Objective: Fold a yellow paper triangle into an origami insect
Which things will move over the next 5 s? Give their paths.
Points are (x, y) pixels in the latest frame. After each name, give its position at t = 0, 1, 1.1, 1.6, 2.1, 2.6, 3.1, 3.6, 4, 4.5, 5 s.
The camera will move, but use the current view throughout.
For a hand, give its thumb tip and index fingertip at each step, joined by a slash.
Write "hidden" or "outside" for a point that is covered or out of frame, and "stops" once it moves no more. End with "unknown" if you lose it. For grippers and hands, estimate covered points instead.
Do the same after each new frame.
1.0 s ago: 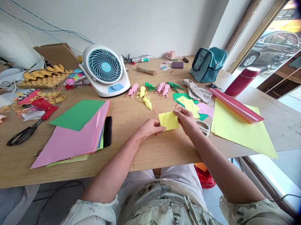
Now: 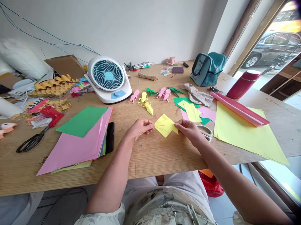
folded yellow origami paper: (165, 125) (167, 140) (167, 140) (167, 142) (171, 156) stops
left hand: (157, 125)/(153, 128) (166, 151)/(163, 148) (167, 154)/(162, 148) (161, 144)/(162, 146) (162, 162)/(165, 164) (164, 163)/(164, 166) (162, 162)/(163, 165) (162, 161)/(164, 164) (160, 159)/(166, 160) (163, 161)/(164, 161) (163, 159)/(164, 162)
right hand: (173, 125)/(177, 128) (172, 157)/(169, 150) (170, 157)/(169, 150) (171, 158)/(167, 150) (178, 175)/(174, 169) (180, 172)/(176, 171) (180, 167)/(180, 169) (179, 162)/(180, 165) stops

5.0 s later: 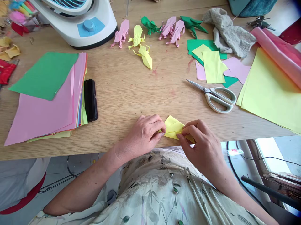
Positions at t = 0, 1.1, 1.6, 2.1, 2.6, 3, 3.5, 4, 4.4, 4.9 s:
left hand: (161, 131)/(163, 133) (158, 138)/(169, 137) (153, 138)/(169, 136) (151, 138)/(168, 137) (153, 140)/(167, 135) (177, 162)/(181, 136) (178, 166)/(173, 132) (171, 167)/(171, 135) (166, 162)/(160, 132) (165, 157)/(160, 131)
right hand: (181, 134)/(183, 138) (184, 134)/(180, 135) (185, 149)/(177, 140) (183, 151)/(180, 136) (181, 148)/(181, 132) (185, 147)/(180, 134) (182, 148)/(181, 133) (182, 148)/(181, 133) (183, 147)/(181, 133) (183, 150)/(181, 134)

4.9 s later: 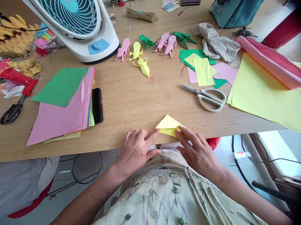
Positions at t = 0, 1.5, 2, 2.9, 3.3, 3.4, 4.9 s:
folded yellow origami paper: (169, 125) (176, 134) (161, 113) (164, 120) (166, 121) stops
left hand: (162, 153)/(157, 130) (175, 132)/(178, 122) (164, 109)/(158, 107) (159, 129)/(162, 129) (163, 128)/(162, 129) (165, 128)/(163, 129) (173, 131)/(176, 130)
right hand: (180, 146)/(175, 131) (189, 131)/(180, 130) (175, 125)/(171, 116) (174, 131)/(171, 130) (178, 129)/(173, 125) (178, 129)/(174, 126) (186, 126)/(177, 126)

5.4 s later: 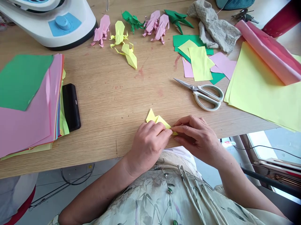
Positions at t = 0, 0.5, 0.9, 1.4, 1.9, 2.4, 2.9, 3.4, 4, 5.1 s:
left hand: (169, 134)/(170, 135) (170, 132)/(171, 134) (169, 133)/(171, 135) (170, 133)/(170, 135) (165, 132)/(167, 134) (165, 129)/(166, 132) (165, 129)/(165, 133) (164, 129)/(165, 133) (160, 131)/(161, 125) (150, 142)/(158, 131)
right hand: (177, 136)/(172, 132) (178, 136)/(174, 132) (181, 138)/(179, 137) (179, 136)/(177, 136) (179, 134)/(177, 135) (186, 138)/(179, 135) (185, 144)/(175, 134) (179, 146)/(176, 134) (174, 145)/(172, 132) (174, 148)/(168, 134)

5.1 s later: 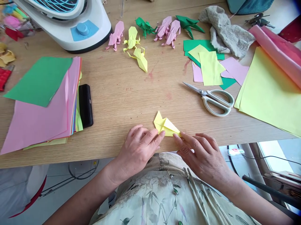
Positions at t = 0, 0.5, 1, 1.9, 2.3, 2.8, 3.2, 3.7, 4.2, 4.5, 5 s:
folded yellow origami paper: (165, 126) (165, 126) (166, 124) (163, 124) (161, 122) (163, 123) (163, 133) (162, 131) (163, 133) (164, 134) (165, 128)
left hand: (156, 143)/(166, 133) (152, 148)/(158, 132) (170, 166)/(172, 135) (182, 176)/(179, 135) (185, 168)/(178, 131) (180, 160)/(179, 130) (166, 160)/(177, 146) (169, 154)/(171, 135) (170, 159)/(180, 142) (170, 165)/(179, 143) (153, 144)/(152, 135)
right hand: (180, 151)/(175, 137) (177, 152)/(175, 137) (178, 152)/(176, 136) (178, 150)/(179, 132) (178, 149)/(179, 132) (177, 150)/(181, 132) (182, 157)/(184, 143) (184, 152)/(183, 141) (184, 151)/(183, 141) (179, 151)/(177, 144) (184, 146)/(176, 144)

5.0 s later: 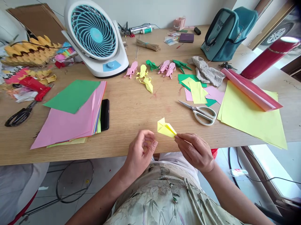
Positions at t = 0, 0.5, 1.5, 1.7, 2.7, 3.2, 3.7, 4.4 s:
folded yellow origami paper: (166, 129) (160, 111) (160, 98) (161, 99) (167, 97) (159, 105) stops
left hand: (157, 140)/(156, 135) (169, 118)/(164, 121) (163, 104)/(161, 108) (163, 107)/(162, 108) (161, 110)/(155, 114) (161, 104)/(158, 107) (163, 104)/(159, 106) (161, 106)/(161, 97)
right hand: (180, 144)/(174, 138) (173, 122)/(169, 119) (160, 98)/(163, 103) (163, 95)/(162, 98) (170, 92)/(169, 94) (163, 99)/(160, 106) (160, 100)/(161, 104) (161, 103)/(161, 104)

